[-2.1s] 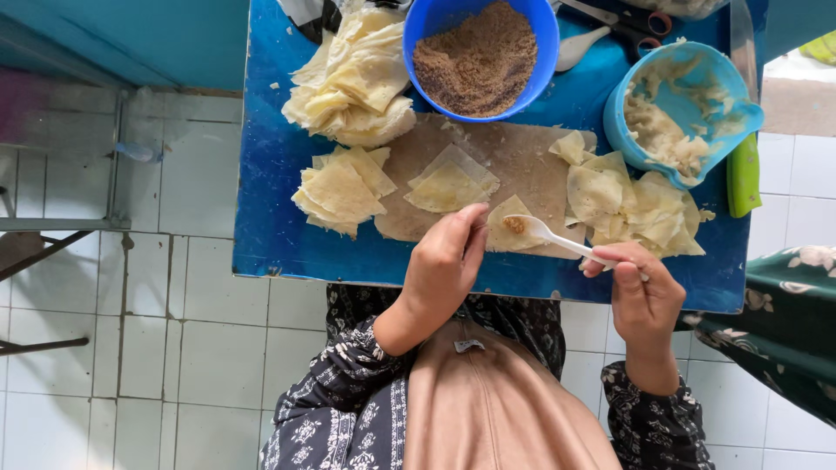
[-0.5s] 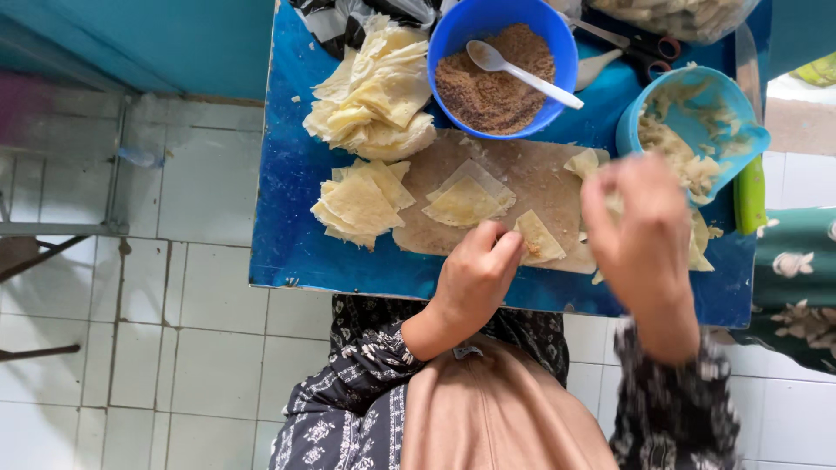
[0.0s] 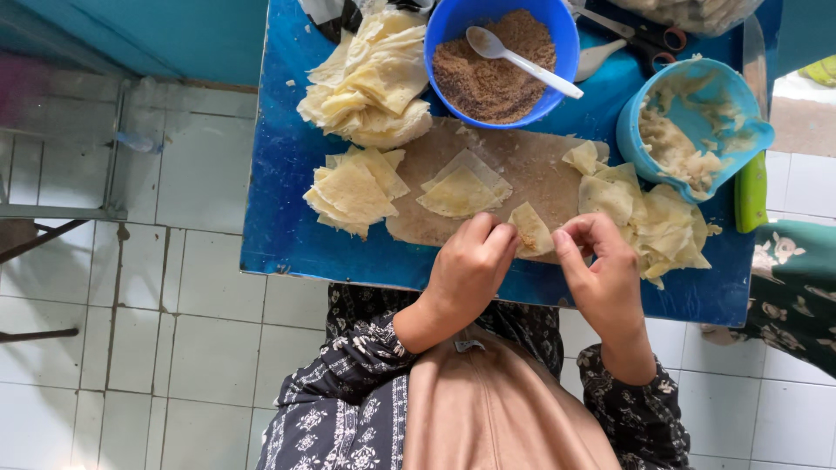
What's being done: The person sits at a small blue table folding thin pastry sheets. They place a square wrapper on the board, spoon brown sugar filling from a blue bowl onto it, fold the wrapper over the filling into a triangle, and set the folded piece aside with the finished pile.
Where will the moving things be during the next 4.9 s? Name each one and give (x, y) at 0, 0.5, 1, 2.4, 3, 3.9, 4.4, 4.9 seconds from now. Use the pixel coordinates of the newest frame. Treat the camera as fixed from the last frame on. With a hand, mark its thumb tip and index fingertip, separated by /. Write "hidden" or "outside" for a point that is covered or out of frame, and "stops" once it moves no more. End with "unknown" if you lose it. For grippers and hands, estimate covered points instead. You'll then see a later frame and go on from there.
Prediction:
thin pastry wrapper: (529, 231) (528, 224) (528, 224) (532, 215) (532, 213) (544, 205) (570, 151) hidden
left hand: (516, 242)/(510, 236) (512, 252)/(522, 232) (501, 260)/(516, 238) (514, 232)/(514, 225) (523, 226)/(527, 200) (521, 218)/(533, 186) (443, 202)/(435, 158) (446, 170)/(440, 163)
right hand: (557, 236)/(561, 232) (539, 240)/(546, 234) (538, 240)/(546, 239) (538, 236)/(542, 224) (535, 229)/(534, 218) (545, 216)/(548, 190) (587, 158)/(587, 147) outside

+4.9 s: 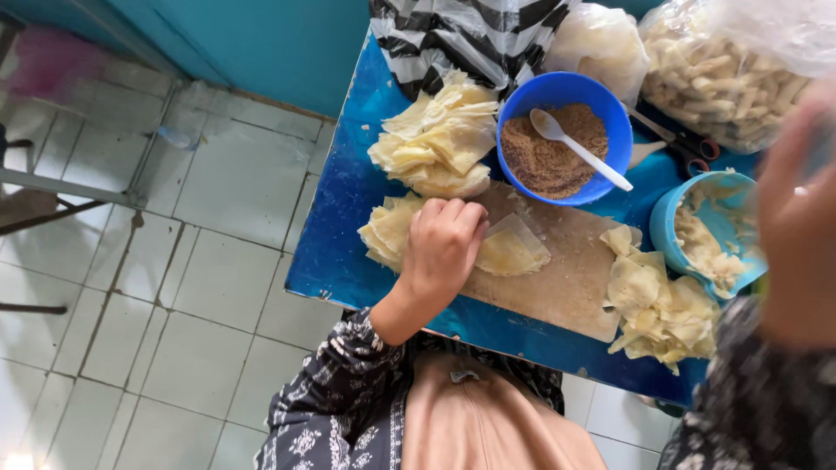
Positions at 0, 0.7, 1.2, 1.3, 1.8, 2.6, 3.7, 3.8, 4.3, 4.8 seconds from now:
white plastic spoon: (579, 149) (579, 149) (577, 152) (577, 152) (560, 124) (633, 170) (621, 286) (621, 223) (561, 159) (561, 159)
thin pastry wrapper: (507, 252) (545, 293) (556, 296) (558, 294) (560, 296) (551, 298) (558, 304) (557, 302) (552, 292) (549, 285)
left hand: (486, 226)/(481, 219) (485, 233)/(486, 222) (520, 285)/(525, 281) (523, 289)/(528, 284) (533, 294)/(542, 268) (518, 285)/(522, 266) (532, 292)/(538, 267) (533, 292)/(540, 268) (530, 297)/(527, 293) (533, 297)/(531, 283)
right hand: (761, 130)/(761, 114) (579, 334)/(568, 301) (602, 180)/(635, 155) (600, 169)/(619, 151) (583, 113)/(570, 117) (707, 178)/(683, 171) (674, 328)/(664, 311) (662, 259)/(660, 249) (568, 300)/(581, 298) (554, 299)/(561, 286)

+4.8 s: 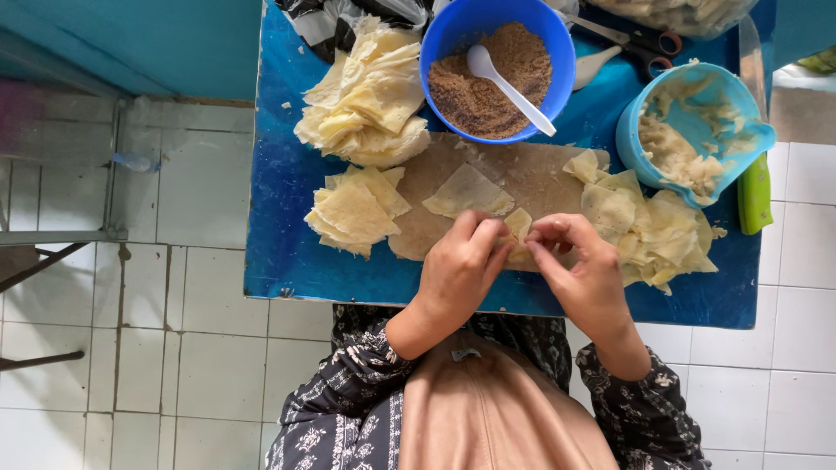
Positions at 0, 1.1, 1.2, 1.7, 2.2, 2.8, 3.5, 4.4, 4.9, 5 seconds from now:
thin pastry wrapper: (519, 230) (525, 228) (524, 227) (521, 226) (523, 226) (520, 222) (531, 211) (699, 18) hidden hidden
left hand: (509, 245)/(503, 232) (511, 238)/(503, 233) (509, 237)/(503, 232) (507, 237)/(498, 234) (513, 231)/(518, 217) (515, 230)/(507, 222) (502, 221)/(531, 178) (465, 204)/(455, 191) (452, 196)/(443, 165) (452, 194)/(444, 164)
right hand: (533, 243)/(538, 227) (530, 239)/(535, 239) (529, 242)/(534, 241) (528, 242)/(530, 235) (528, 236)/(530, 227) (521, 238)/(525, 226) (530, 225)/(530, 206) (701, 42)/(709, 46) outside outside

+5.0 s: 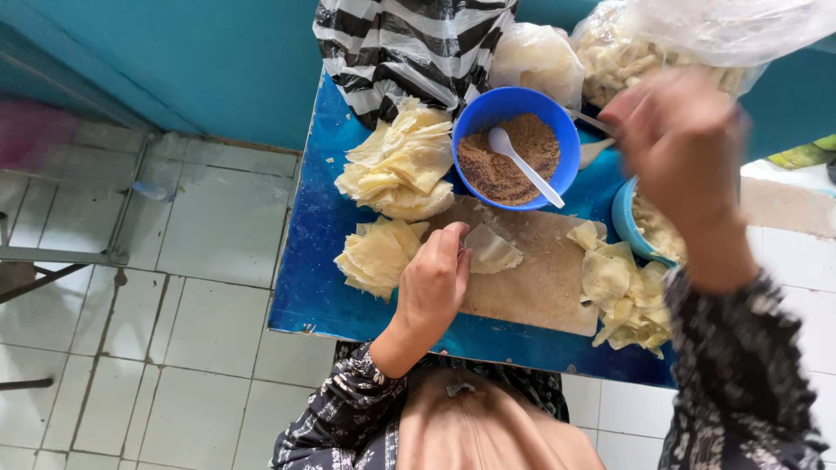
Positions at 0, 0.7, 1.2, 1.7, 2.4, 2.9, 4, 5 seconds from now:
white plastic spoon: (525, 167) (519, 119) (528, 123) (529, 134) (542, 257) (532, 275) (494, 116) (494, 116)
left hand: (467, 251)/(463, 225) (465, 249)/(462, 225) (464, 250)/(463, 226) (465, 249)/(463, 225) (465, 253)/(461, 225) (469, 255)/(464, 226) (480, 262)/(474, 256) (480, 274)/(479, 258)
right hand: (615, 110)/(635, 98) (536, 104)/(536, 101) (579, 100)/(563, 103) (582, 113)/(567, 117) (603, 253)/(589, 250) (568, 288)/(567, 284) (517, 256)/(529, 252) (508, 278)/(500, 262)

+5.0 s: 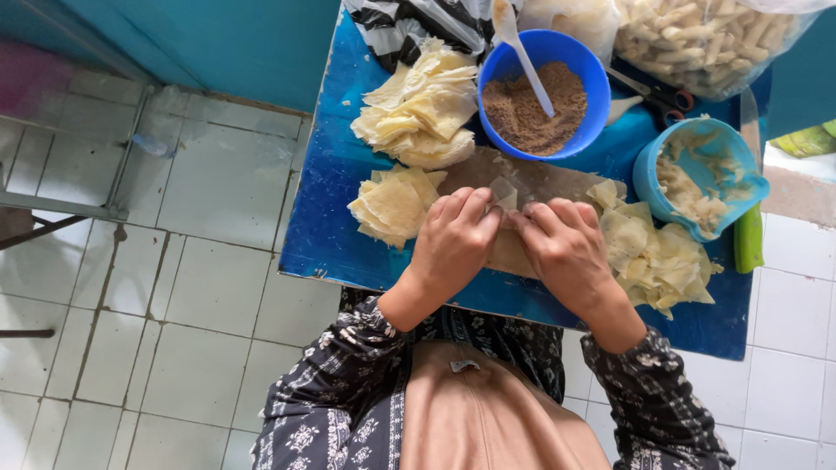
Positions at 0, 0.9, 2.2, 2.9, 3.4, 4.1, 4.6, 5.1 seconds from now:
white plastic spoon: (524, 59) (524, 59) (524, 59) (524, 59) (524, 59) (524, 59) (531, 30) (540, 82)
thin pastry wrapper: (504, 198) (503, 188) (509, 183) (502, 173) (498, 171) hidden hidden hidden
left hand: (495, 228)/(495, 211) (489, 214)/(483, 206) (492, 197)/(501, 176) (481, 198)/(492, 168) (440, 216)/(443, 179) (440, 225)/(436, 193) (431, 232)/(433, 208) (397, 198)/(387, 173)
right hand: (522, 234)/(516, 217) (511, 215)/(512, 206) (507, 204)/(508, 190) (508, 196)/(507, 181) (497, 183)/(499, 170) outside (544, 50)/(552, 50) (549, 105)/(556, 107)

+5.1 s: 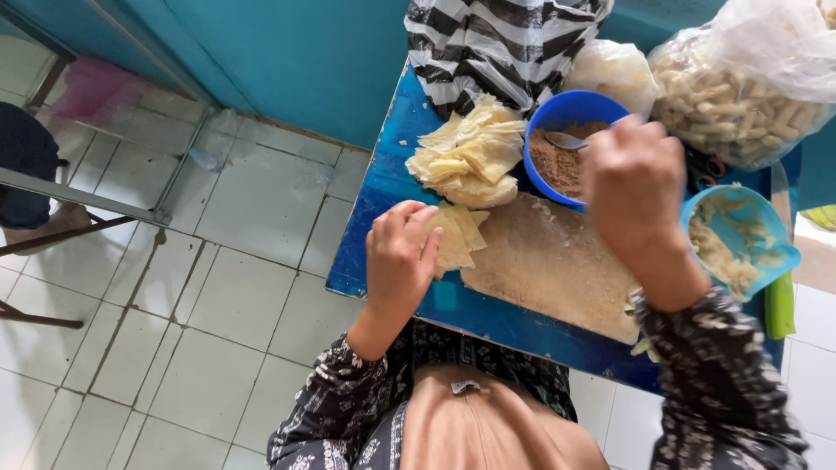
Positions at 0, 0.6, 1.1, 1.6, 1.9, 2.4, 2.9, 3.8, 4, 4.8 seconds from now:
white plastic spoon: (583, 144) (606, 149) stops
small stack of pastry wrappers: hidden (486, 172) (487, 182) (535, 274) (544, 287) (543, 286) (501, 292) (513, 254) (510, 244) (523, 271)
thin pastry wrapper: hidden hidden hidden hidden hidden hidden (610, 264) (545, 249) (544, 240) (549, 235)
left hand: (441, 234)/(435, 211) (455, 239)/(453, 227) (457, 233)/(456, 217) (497, 248)/(547, 251) (519, 269)/(555, 269) (536, 292)/(555, 265) (509, 273)/(524, 268) (538, 257)/(527, 244) (536, 245)/(515, 235) (506, 261)/(524, 234)
right hand: (589, 164)/(595, 167) (479, 211)/(480, 191) (501, 174)/(503, 174) (541, 298)/(558, 268) (562, 295)/(572, 277) (550, 302)/(562, 290) (636, 266)/(632, 263) (562, 247)/(562, 239) (555, 241)/(563, 234) (534, 278)/(538, 266)

